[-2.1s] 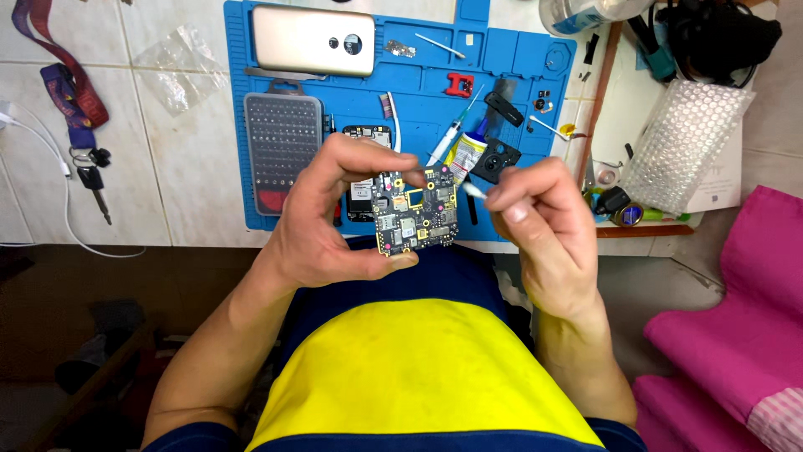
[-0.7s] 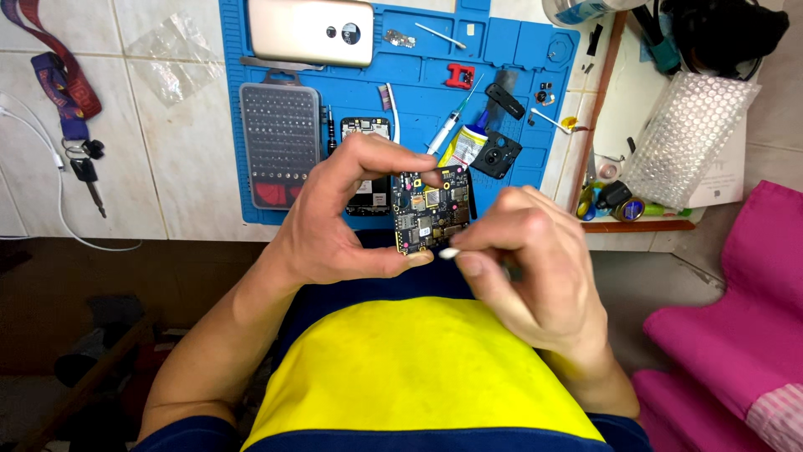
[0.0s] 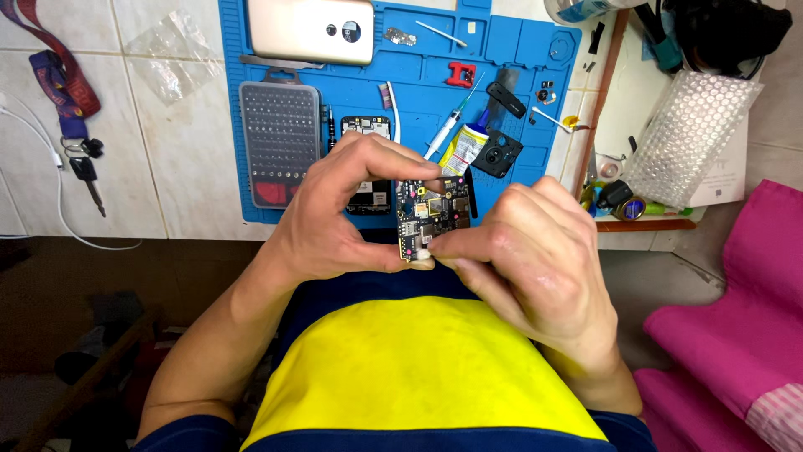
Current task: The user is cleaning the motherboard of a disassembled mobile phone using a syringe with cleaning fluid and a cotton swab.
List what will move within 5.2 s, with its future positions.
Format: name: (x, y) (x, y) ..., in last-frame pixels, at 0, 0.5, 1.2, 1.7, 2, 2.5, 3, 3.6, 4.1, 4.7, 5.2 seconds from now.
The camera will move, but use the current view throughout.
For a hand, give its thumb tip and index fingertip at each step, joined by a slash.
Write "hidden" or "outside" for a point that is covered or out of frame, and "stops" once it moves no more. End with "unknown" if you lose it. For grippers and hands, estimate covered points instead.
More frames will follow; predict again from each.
black phone motherboard: (433, 216) (434, 218) (432, 230) (432, 233) (426, 230) (424, 229) (425, 229) (431, 238) stops
white cotton swab: (425, 255) (423, 262) (480, 265) (466, 267) (463, 262) (456, 262) (498, 251) (458, 248) (450, 253) (475, 248) (515, 234)
left hand: (431, 262)/(426, 173) (429, 267)/(428, 176) (422, 280)/(427, 181) (419, 285)/(426, 190) (410, 285)/(419, 186) (417, 281)/(414, 185) (406, 282)/(417, 183) (425, 289)/(428, 197) stops
right hand: (446, 247)/(438, 244) (448, 254)/(434, 250) (500, 272)/(498, 245) (486, 268)/(489, 254) (478, 266)/(485, 249) (474, 266)/(483, 254) (514, 256)/(526, 238) (472, 252)/(482, 236) (461, 258)/(475, 243) (487, 255)/(484, 240) (529, 239)/(546, 223)

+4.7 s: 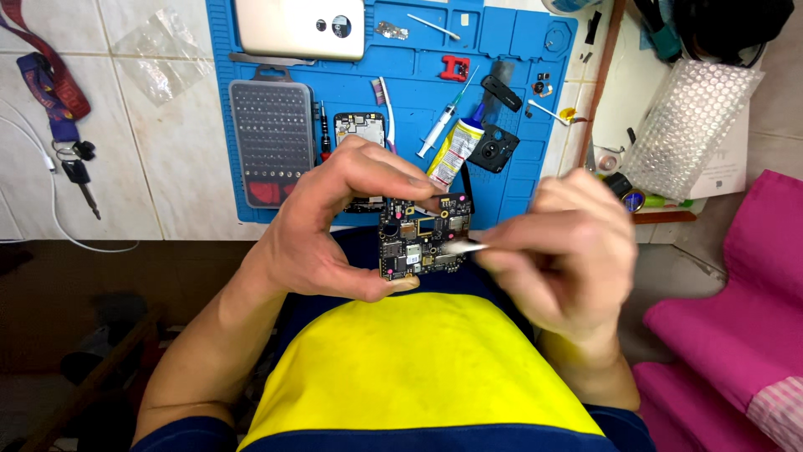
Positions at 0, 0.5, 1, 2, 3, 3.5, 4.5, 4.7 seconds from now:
white cotton swab: (469, 247) (510, 233) (483, 235) (463, 231) (472, 225) (545, 224) (467, 276) (462, 271)
right hand: (481, 255)/(479, 239) (524, 238)/(542, 221) (497, 242)/(509, 219) (483, 234)/(490, 217) (486, 231)/(500, 211) (558, 229)/(568, 211) (475, 280)/(487, 260) (468, 276)/(483, 257)

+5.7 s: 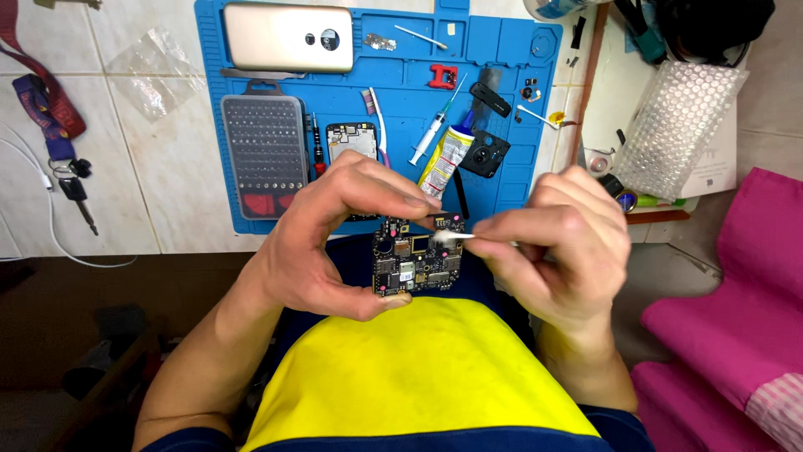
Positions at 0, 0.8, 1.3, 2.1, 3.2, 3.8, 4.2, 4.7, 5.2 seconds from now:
white cotton swab: (460, 236) (462, 225) (498, 197) (485, 288) (426, 278) (430, 284) (443, 277) (478, 250) (514, 259)
left hand: (411, 300)/(415, 213) (409, 297)/(413, 211) (407, 295)/(413, 208) (416, 292)/(417, 198) (407, 287)/(410, 198) (403, 291)/(411, 196) (412, 293)/(411, 202) stops
right hand: (470, 242)/(486, 223) (469, 233)/(490, 213) (523, 204)/(527, 192) (472, 304)/(501, 287) (448, 281)/(446, 271) (455, 287)/(452, 276) (461, 281)/(462, 271) (499, 251)/(503, 236) (521, 268)/(539, 245)

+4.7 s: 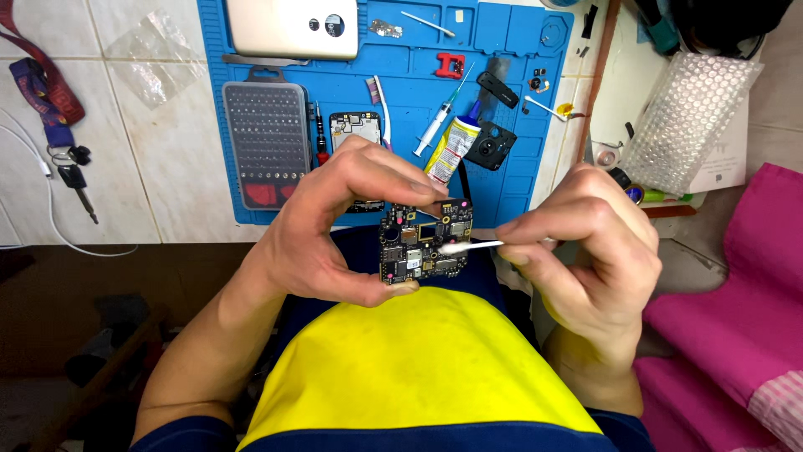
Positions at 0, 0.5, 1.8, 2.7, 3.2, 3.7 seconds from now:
white cotton swab: (487, 245) (523, 255) (469, 264) (469, 261) (483, 255) (465, 250)
right hand: (508, 247)/(512, 231) (531, 264)/(549, 241) (491, 257)/(491, 252) (490, 260)/(491, 251) (499, 245)/(511, 243) (482, 244)/(490, 239)

